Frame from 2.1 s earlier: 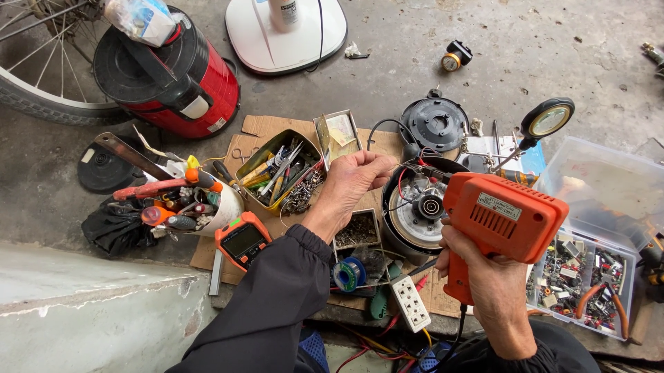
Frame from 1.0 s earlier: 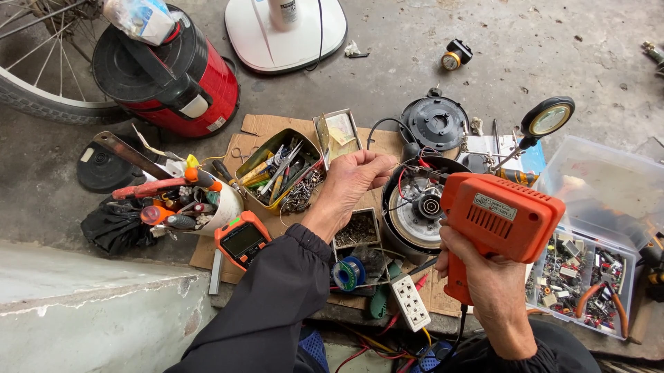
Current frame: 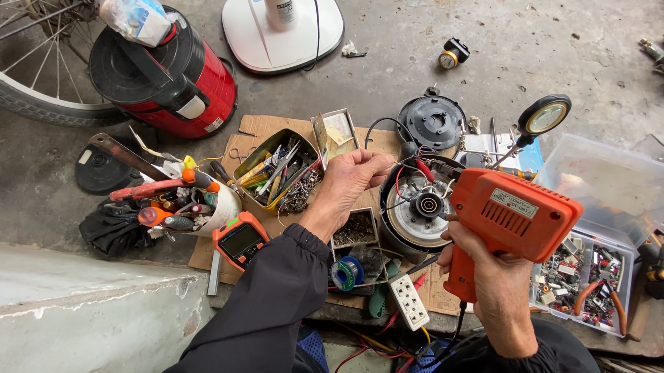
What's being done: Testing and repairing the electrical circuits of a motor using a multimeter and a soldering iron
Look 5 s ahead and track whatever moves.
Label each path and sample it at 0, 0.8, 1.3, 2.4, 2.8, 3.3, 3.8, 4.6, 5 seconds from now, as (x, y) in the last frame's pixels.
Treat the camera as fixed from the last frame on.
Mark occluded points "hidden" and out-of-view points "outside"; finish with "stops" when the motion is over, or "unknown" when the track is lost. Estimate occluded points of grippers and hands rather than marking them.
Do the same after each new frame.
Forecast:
orange soldering gun: (509, 216) (511, 216) (511, 215) (512, 215) (503, 215) (495, 215) stops

